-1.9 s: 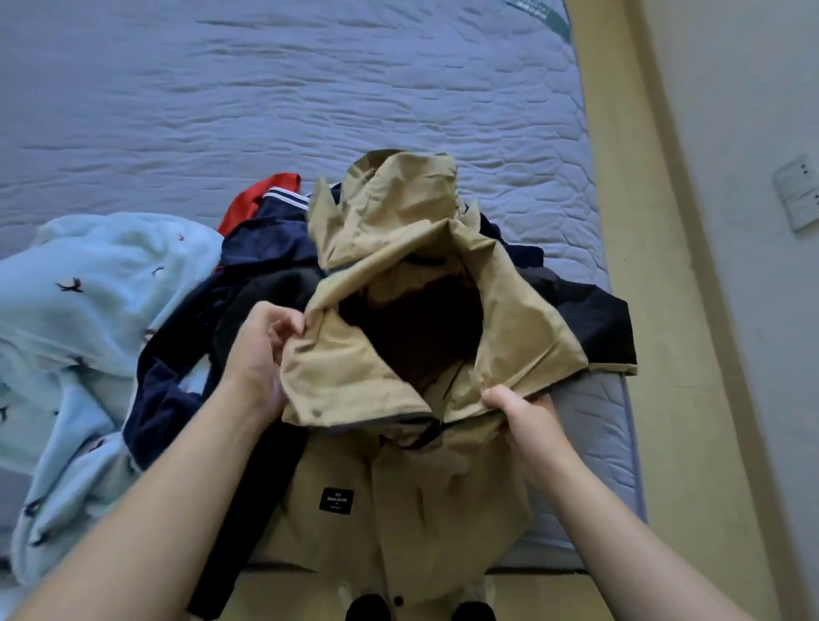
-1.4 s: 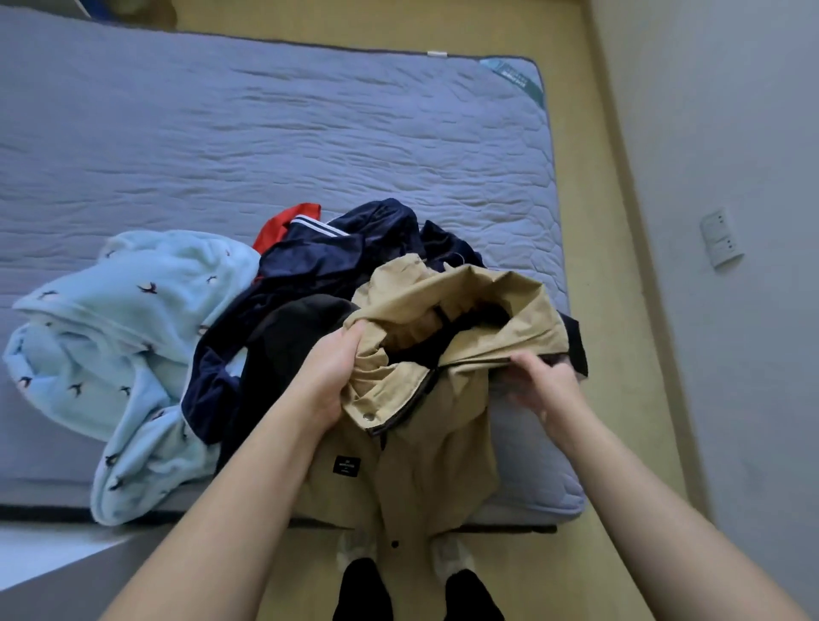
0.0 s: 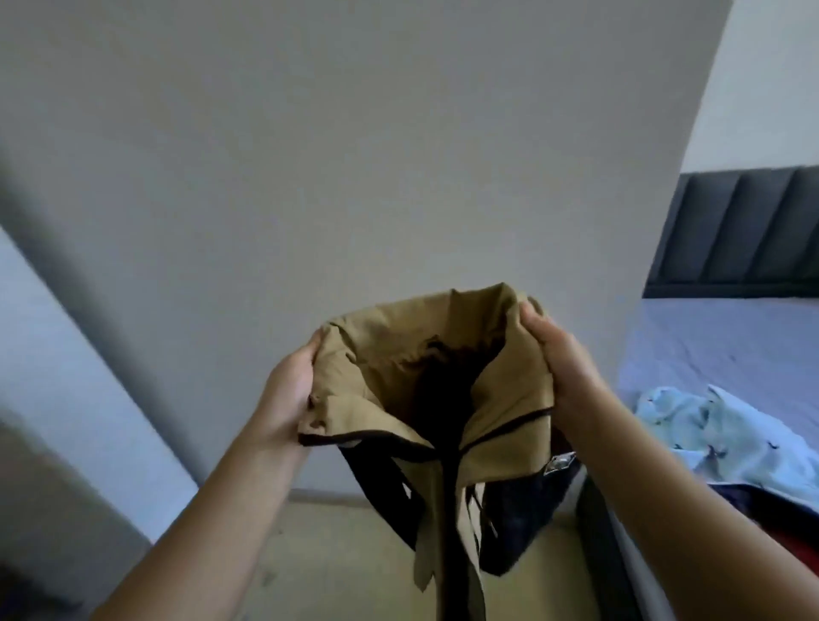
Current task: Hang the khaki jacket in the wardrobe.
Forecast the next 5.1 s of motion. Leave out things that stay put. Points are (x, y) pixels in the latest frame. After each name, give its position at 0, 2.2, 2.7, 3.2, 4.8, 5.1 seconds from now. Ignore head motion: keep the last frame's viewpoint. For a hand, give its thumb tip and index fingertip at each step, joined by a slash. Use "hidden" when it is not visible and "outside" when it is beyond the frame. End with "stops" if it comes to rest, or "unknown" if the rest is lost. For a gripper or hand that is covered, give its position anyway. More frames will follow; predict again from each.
khaki jacket with black sleeves: (442, 429) hidden outside outside outside outside

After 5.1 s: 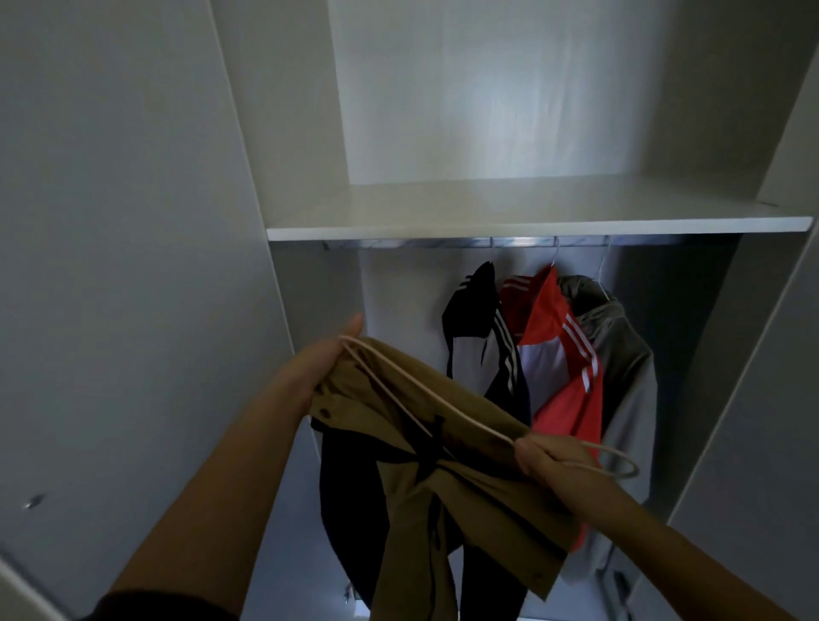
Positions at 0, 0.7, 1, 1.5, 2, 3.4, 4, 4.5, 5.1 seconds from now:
khaki jacket with black sleeves: (422, 493) (439, 513) (453, 530) (481, 492) (429, 410) (429, 364) (442, 377) stops
pale pink clothes hanger: (473, 425) (475, 459) (476, 430) (472, 395) (433, 339) (426, 279) stops
left hand: (366, 313)/(377, 351) (400, 341)/(373, 356) (428, 357)/(403, 376) (416, 370)/(423, 379) (405, 339)/(408, 349) (388, 307)/(389, 310) (427, 370)/(427, 370) (416, 365)/(415, 381) (422, 362)/(421, 358)
right hand: (512, 439)/(518, 481) (478, 465)/(482, 494) (473, 425)/(494, 461) (464, 396)/(466, 417) (430, 340)/(426, 352) (433, 354)/(434, 346) (424, 354)/(427, 350) (430, 362)/(422, 358) (435, 346)/(429, 345)

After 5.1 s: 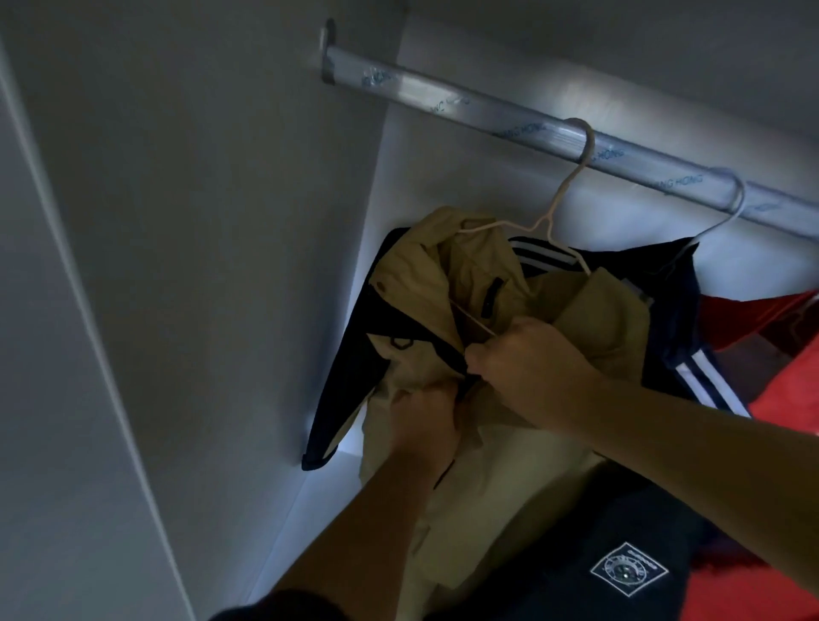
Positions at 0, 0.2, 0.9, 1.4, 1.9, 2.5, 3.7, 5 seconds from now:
khaki jacket with black sleeves: (493, 442) (495, 430) (502, 406) (515, 393) (507, 375) (547, 366) (492, 404) outside
left hand: (455, 396)/(453, 383) (446, 399)/(447, 384) (432, 269)/(423, 281) (443, 236)/(437, 235) (406, 192)/(403, 193) (532, 259)/(506, 271) (469, 188)/(464, 191) outside
right hand: (504, 381)/(500, 383) (523, 349)/(513, 344) (570, 259)/(579, 254) (568, 259)/(570, 268) (615, 252)/(599, 225) (560, 225)/(574, 235) (518, 358)/(510, 353) unknown

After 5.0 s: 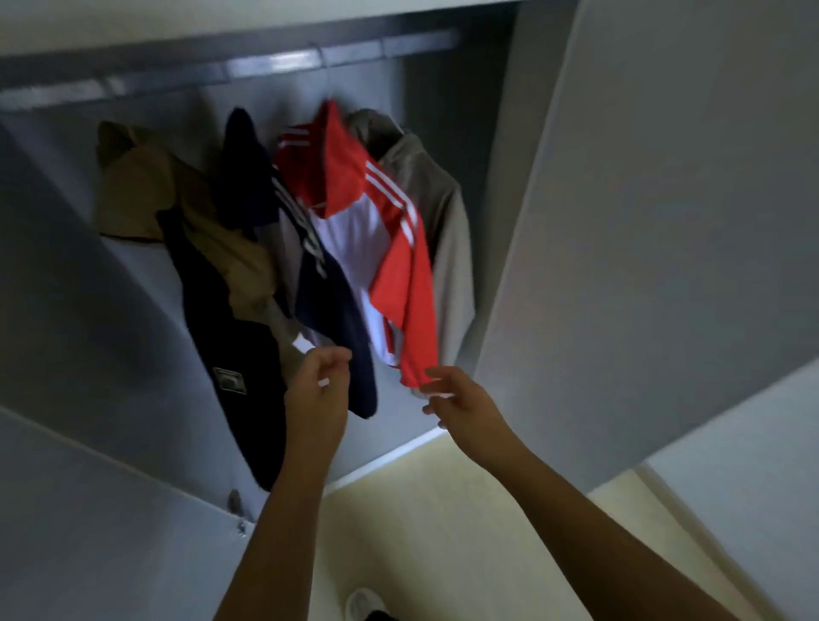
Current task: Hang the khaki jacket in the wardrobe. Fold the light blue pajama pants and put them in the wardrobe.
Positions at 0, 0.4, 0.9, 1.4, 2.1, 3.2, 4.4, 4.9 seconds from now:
left hand: (344, 364)/(353, 357) (669, 461)/(710, 481) (802, 471)/outside unknown
right hand: (436, 401)/(419, 378) (804, 541)/(790, 521) outside unknown

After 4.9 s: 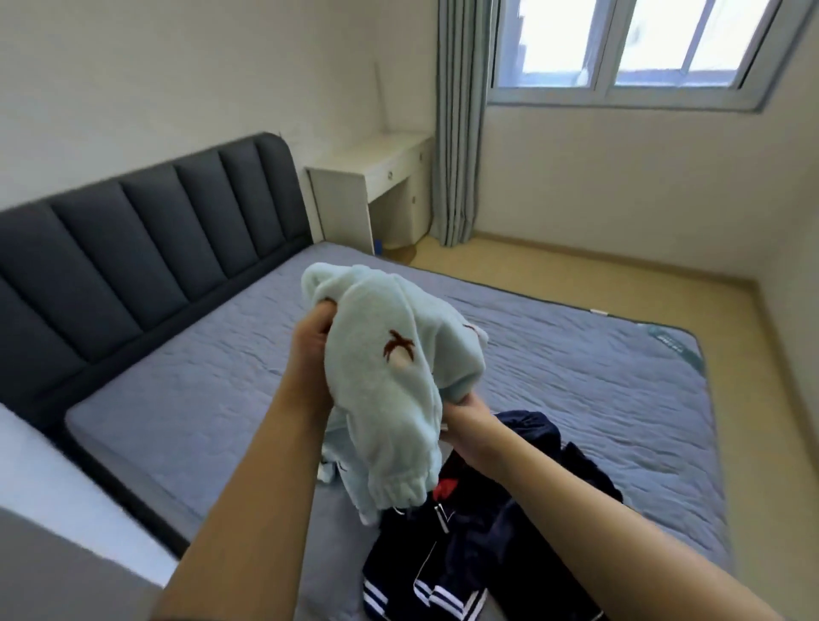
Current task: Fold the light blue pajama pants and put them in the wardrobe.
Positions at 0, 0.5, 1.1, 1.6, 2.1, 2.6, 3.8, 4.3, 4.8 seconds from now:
light blue pajama pants: (390, 384) (545, 397) (639, 448) (599, 410) (589, 415) (625, 441) (690, 347) (500, 344) (519, 350)
left hand: (354, 302)/(372, 325) (579, 187)/(566, 230) (617, 293)/(639, 274) (484, 220)/(510, 235) (448, 228)/(465, 235) (471, 300)/(467, 315) (462, 90)/(482, 118) (540, 64)/(566, 105) (519, 14)/(541, 62)
right hand: (409, 403)/(411, 378) (737, 235)/(740, 262) (670, 331)/(667, 337) outside outside outside unknown

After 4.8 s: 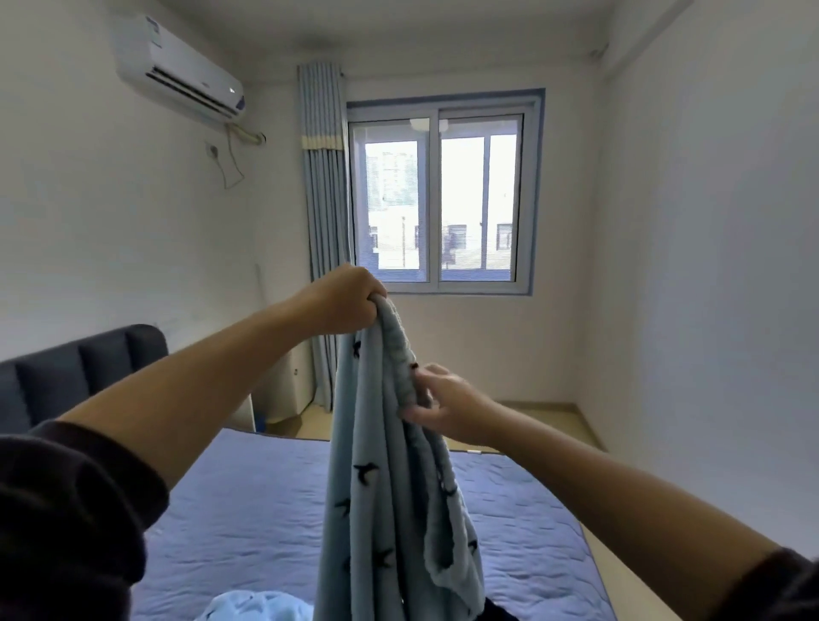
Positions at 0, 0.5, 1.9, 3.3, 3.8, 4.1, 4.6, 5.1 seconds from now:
light blue pajama pants: (397, 480) (413, 458) (474, 458) (458, 457) (492, 470) (499, 466) (517, 496) (482, 460)
left hand: (359, 301)/(373, 317) (269, 294)/(272, 307) (442, 326)/(438, 317) (508, 353)/(478, 324) (423, 443)/(435, 428) (435, 373)/(452, 384) (459, 462)/(439, 459) (427, 362)/(421, 353)
right hand: (401, 414)/(401, 397) (566, 367)/(575, 375) (505, 332)/(514, 307) (523, 347)/(515, 328) (545, 354)/(534, 351) (556, 351)/(545, 348) (552, 374)/(540, 374) (598, 403)/(605, 408)

